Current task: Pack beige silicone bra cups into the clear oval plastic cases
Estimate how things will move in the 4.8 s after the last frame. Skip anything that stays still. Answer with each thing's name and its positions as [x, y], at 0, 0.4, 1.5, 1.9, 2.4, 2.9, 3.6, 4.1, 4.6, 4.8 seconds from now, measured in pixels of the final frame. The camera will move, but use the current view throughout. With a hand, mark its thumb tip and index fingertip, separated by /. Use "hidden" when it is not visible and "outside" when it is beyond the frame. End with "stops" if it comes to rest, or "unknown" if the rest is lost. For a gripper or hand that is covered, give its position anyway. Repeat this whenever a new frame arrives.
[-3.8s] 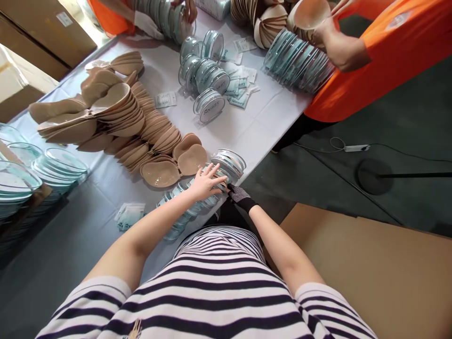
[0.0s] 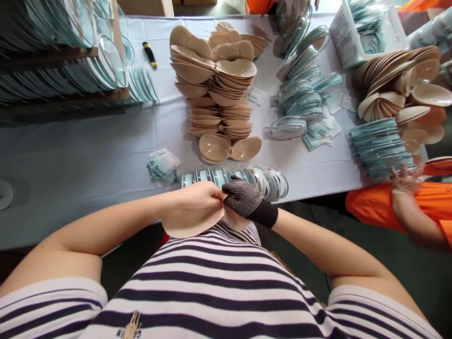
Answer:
beige silicone bra cup pair: [205, 217] [246, 219] [218, 211] [217, 203] [199, 200] [205, 198] [210, 195] [204, 192] [202, 187] [203, 187]
left hand: [220, 203]/[220, 208] [230, 209]/[225, 215] unknown
right hand: [223, 194]/[224, 198] [235, 197]/[233, 196] [215, 199]/[206, 187] [221, 178]/[219, 174] [190, 173]/[191, 175] [191, 168]/[191, 173] [196, 166]/[200, 171] [197, 169]/[196, 168] [206, 180]/[206, 178] [207, 179]/[207, 180]

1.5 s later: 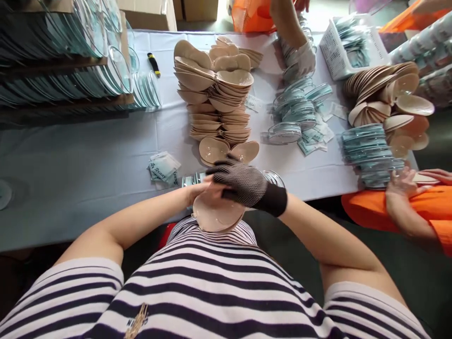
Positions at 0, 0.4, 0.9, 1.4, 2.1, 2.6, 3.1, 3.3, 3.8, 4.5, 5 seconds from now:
beige silicone bra cup pair: [218, 209] [215, 203] [193, 201] [198, 199] [205, 196] [200, 193] [199, 189] [199, 188] [218, 172] [165, 202] [158, 197]
right hand: [215, 196]/[206, 185] [221, 179]/[219, 174] [191, 172]/[191, 176] [192, 169]/[191, 173] [197, 166]/[201, 171] [198, 169]/[196, 169] [206, 180]/[206, 179] [207, 179]/[207, 180] [226, 166]/[226, 165] [171, 179]/[167, 175] [165, 167]/[162, 161]

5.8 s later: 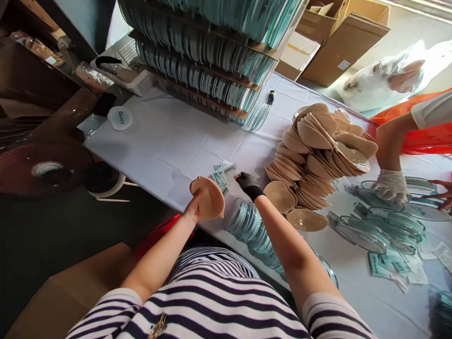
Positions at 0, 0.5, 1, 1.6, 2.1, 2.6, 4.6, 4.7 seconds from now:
beige silicone bra cup pair: [208, 198] [241, 205] [274, 207] [325, 306] [296, 300] [277, 290] [282, 258] [283, 258]
small white and teal sachet: [230, 176] [238, 189] [267, 198] [324, 299] hidden hidden hidden hidden
clear oval plastic case: hidden hidden hidden [303, 268] [292, 260] [294, 259] [286, 263] [287, 263]
left hand: [202, 188]/[205, 186] [242, 190]/[238, 182] [271, 199]/[269, 197] [299, 262]/[299, 256] [287, 268]/[286, 262] [281, 259]/[291, 262] [277, 260]/[284, 262] [277, 258]/[283, 258]
right hand: [236, 177]/[236, 181] [244, 197]/[248, 187] [276, 238]/[289, 208] [324, 326]/[323, 318] [296, 320]/[302, 309] [270, 305]/[287, 301] [267, 271]/[272, 264] [265, 269]/[271, 261]

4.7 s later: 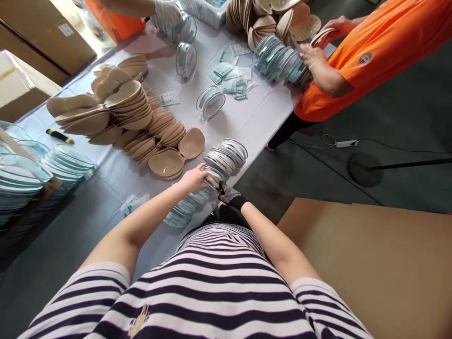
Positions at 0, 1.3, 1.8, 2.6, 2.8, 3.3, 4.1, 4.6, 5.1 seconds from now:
beige silicone bra cup pair: [178, 155] [178, 155] [178, 155] [177, 155] [181, 154] [182, 155] [181, 155] [174, 159] [171, 228]
clear oval plastic case: [213, 178] [209, 167] [197, 169] hidden hidden hidden hidden hidden hidden
left hand: [206, 187]/[207, 181] [184, 197]/[174, 179] [166, 200]/[163, 187] [146, 204]/[143, 197] [147, 205]/[143, 198] [151, 209]/[147, 203] [188, 166]/[187, 155] [159, 164]/[164, 170] [164, 210]/[168, 216]
right hand: [219, 195]/[216, 186] [214, 177]/[212, 164] [198, 176]/[198, 166] [182, 151]/[178, 147] [185, 147]/[183, 145] [189, 146]/[184, 142] [191, 143]/[189, 142] [168, 150]/[167, 150] [173, 201]/[174, 203]

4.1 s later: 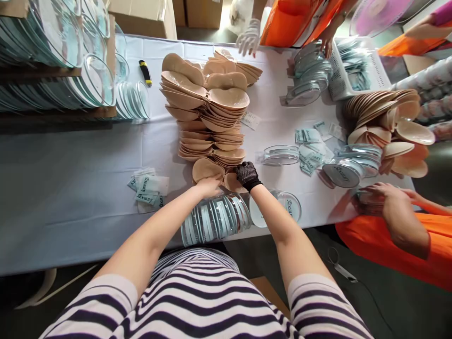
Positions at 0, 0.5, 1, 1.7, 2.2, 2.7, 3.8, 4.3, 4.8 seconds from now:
beige silicone bra cup pair: [220, 176] [226, 202] [171, 273] [152, 273] [182, 292] [157, 294] [158, 279] [181, 253] [130, 222]
left hand: [219, 192]/[226, 181] [212, 196]/[209, 200] [182, 254]/[180, 259] [174, 255]/[169, 260] [174, 285]/[170, 288] [182, 278]/[174, 284] [180, 245]/[185, 250] [171, 224]/[191, 234] [118, 213]/[135, 207]
right hand: [238, 176]/[236, 171] [230, 191]/[227, 187] [194, 246]/[193, 248] [181, 252]/[177, 255] [188, 258]/[187, 258] [181, 282]/[187, 274] [157, 263]/[156, 245] [188, 237]/[190, 223] [152, 190]/[152, 173]

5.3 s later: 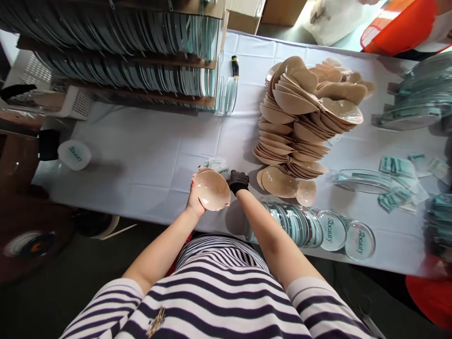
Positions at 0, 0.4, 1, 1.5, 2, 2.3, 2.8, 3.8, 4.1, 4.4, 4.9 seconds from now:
beige silicone bra cup pair: [213, 189] [217, 192] [259, 215] [278, 217] [283, 213] [293, 226] [316, 249] [291, 259] [282, 256] [288, 258] [290, 245]
small white and teal sachet: [222, 171] [240, 188] [251, 196] [269, 199] [263, 192] [265, 208] [290, 231] hidden hidden hidden hidden
clear oval plastic case: hidden hidden hidden hidden hidden hidden [307, 253] [291, 235] [295, 236] [296, 241] [294, 248]
left hand: [194, 178]/[206, 177] [195, 182]/[214, 178] [264, 214]/[265, 203] [280, 215]/[280, 205] [280, 206]/[281, 203] [286, 214]/[275, 193] [304, 236]/[306, 228] [285, 240]/[289, 238] [287, 240]/[289, 241] [288, 245]/[292, 242] [286, 252]/[305, 231]
right hand: [229, 181]/[232, 175] [251, 184]/[244, 185] [271, 215]/[274, 212] [296, 231]/[296, 217] [298, 245]/[313, 215] [301, 236]/[300, 218] [322, 263]/[316, 246] [287, 272]/[297, 263] [282, 273]/[287, 261] [286, 270]/[297, 260] [288, 257]/[295, 251]

